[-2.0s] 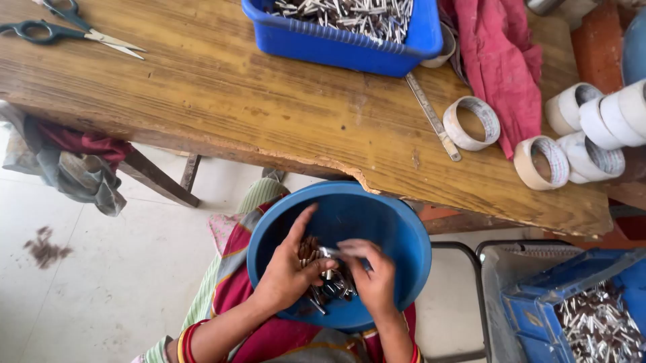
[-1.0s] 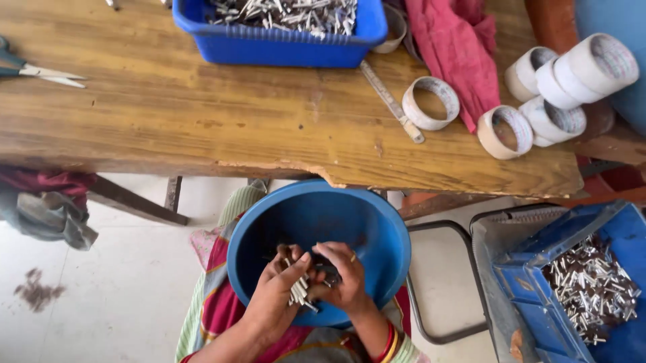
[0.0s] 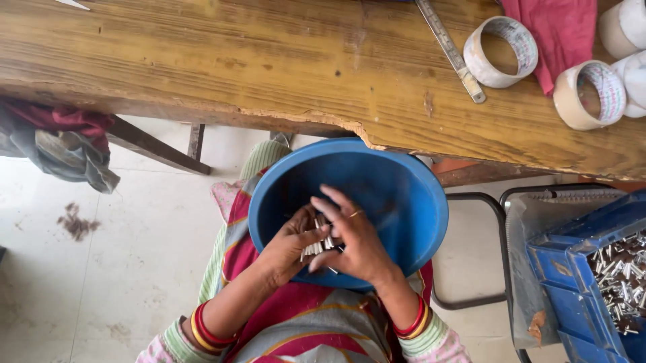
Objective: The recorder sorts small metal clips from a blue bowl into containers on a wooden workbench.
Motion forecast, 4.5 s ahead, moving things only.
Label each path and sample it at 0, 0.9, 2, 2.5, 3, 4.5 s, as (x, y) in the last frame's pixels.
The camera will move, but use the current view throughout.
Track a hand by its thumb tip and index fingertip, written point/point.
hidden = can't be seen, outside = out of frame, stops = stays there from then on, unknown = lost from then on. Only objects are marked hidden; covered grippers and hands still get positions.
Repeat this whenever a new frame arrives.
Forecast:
bunch of metal-tipped brown bristle tufts: (317, 243) (302, 231) (322, 231) (324, 233) (324, 235) (292, 234)
small metal comb: hidden (338, 197) (331, 209) (331, 204) (339, 205) hidden
left hand: (327, 228)/(328, 202) (311, 222)/(312, 198) (339, 246)/(318, 172) (341, 248)/(327, 176) (333, 248)/(330, 181) (296, 221)/(296, 208)
right hand: (312, 239)/(318, 193) (345, 217)/(339, 204) (345, 218)/(339, 211) (346, 211)/(339, 205) (352, 211)/(344, 207) (327, 227)/(325, 220)

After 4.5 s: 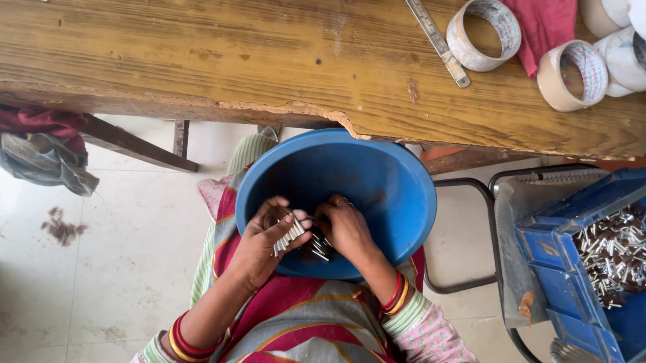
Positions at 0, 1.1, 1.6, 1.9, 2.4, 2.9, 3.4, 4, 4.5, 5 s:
bunch of metal-tipped brown bristle tufts: (287, 231) (305, 224) (307, 229) (315, 226) (321, 251) (311, 256) (289, 228) (305, 228) (303, 229) (299, 218)
small metal comb: hidden (345, 216) (333, 209) (318, 209) (291, 207) (291, 207) (309, 210) (329, 213) (324, 214) (311, 224)
left hand: (289, 217)/(289, 204) (324, 236)/(301, 168) (327, 238)/(311, 171) (331, 230)/(331, 208) (330, 231)/(335, 216) (320, 242)/(327, 221) (292, 213)/(292, 200) (317, 235)/(297, 176) (322, 241)/(298, 170) (319, 231)/(290, 166)
right hand: (322, 221)/(319, 214) (343, 214)/(343, 213) (346, 210)/(342, 206) (329, 219)/(321, 205) (301, 271)/(306, 207) (295, 274)/(292, 205) (320, 220)/(319, 209) (336, 213)/(322, 210) (337, 209)/(331, 205) (340, 208)/(333, 207)

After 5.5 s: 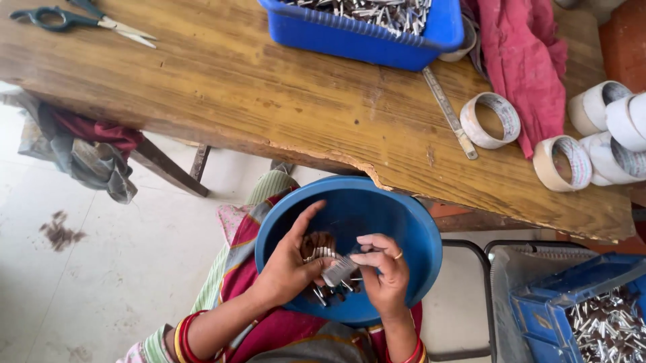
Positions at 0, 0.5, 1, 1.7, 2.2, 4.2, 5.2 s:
bunch of metal-tipped brown bristle tufts: (319, 251) (333, 265) (327, 283) (308, 249) (328, 263) hidden hidden
small metal comb: (342, 268) (326, 253) (310, 237) (349, 225) (350, 249) hidden (425, 274)
left hand: (332, 265)/(321, 203) (351, 279)/(353, 236) (333, 270)/(337, 257) (317, 242)/(319, 219) (340, 273)/(334, 215) outside (321, 278)/(340, 266)
right hand: (357, 248)/(355, 245) (345, 247)/(338, 238) (307, 304)/(317, 248) (352, 243)/(352, 232) (353, 248)/(344, 240) unknown

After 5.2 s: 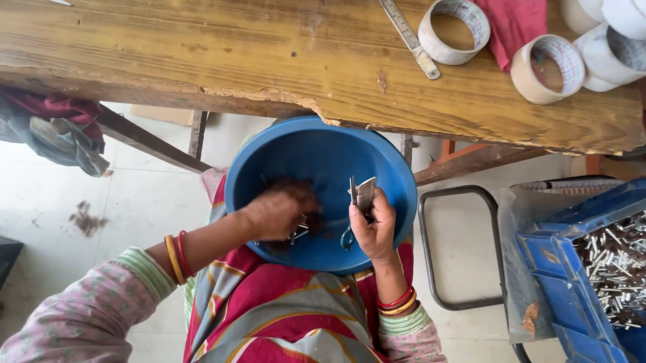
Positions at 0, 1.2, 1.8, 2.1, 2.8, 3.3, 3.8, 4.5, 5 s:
small metal comb: (365, 196) (373, 191) (370, 188) (363, 183) (303, 207) stops
small teal-handled scissors: (350, 220) (353, 213) (350, 210) (344, 207) hidden hidden hidden hidden hidden
bunch of metal-tipped brown bristle tufts: (299, 226) (299, 226) (299, 226) (299, 226) (322, 224) (306, 208) (303, 196) (326, 217) (301, 214)
left hand: (300, 226)/(320, 213) (321, 246)/(330, 242) (138, 208)/(137, 202) (207, 201)/(207, 185) (307, 226)/(307, 221) (306, 190)/(321, 197) (309, 197)/(313, 186) (318, 234)/(318, 215) (302, 189)/(314, 191)
right hand: (354, 203)/(355, 194) (357, 202)/(360, 194) (356, 199)/(359, 187) (350, 196)/(352, 187) (316, 197)/(318, 177) (297, 217)/(296, 189) (331, 213)/(334, 210) (323, 228)/(328, 196) (304, 212)/(302, 204)

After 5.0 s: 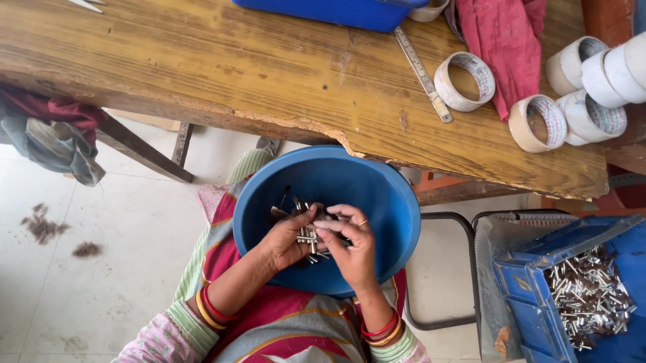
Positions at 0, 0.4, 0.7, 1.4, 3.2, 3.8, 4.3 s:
bunch of metal-tipped brown bristle tufts: (310, 232) (307, 231) (312, 245) (309, 214) (293, 215) (318, 237) (327, 235)
left hand: (310, 206)/(320, 209) (311, 208)/(315, 207) (305, 248)/(310, 241) (313, 228)/(315, 212) (310, 207)/(310, 214) (310, 236)/(312, 234) (317, 247)/(319, 237)
right hand: (319, 231)/(318, 223) (331, 237)/(331, 230) (449, 272)/(452, 266) (333, 225)/(334, 217) unknown

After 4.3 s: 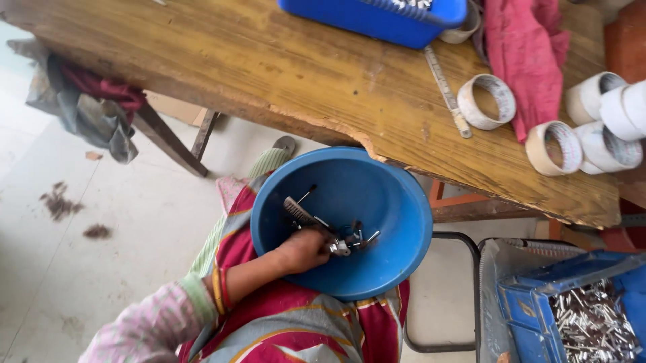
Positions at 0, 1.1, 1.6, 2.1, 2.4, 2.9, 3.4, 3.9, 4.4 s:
bunch of metal-tipped brown bristle tufts: (336, 245) (298, 242) hidden hidden hidden (318, 242) (348, 238) (342, 230) (327, 237)
left hand: (325, 256)/(328, 247) (301, 229)/(308, 218) unknown

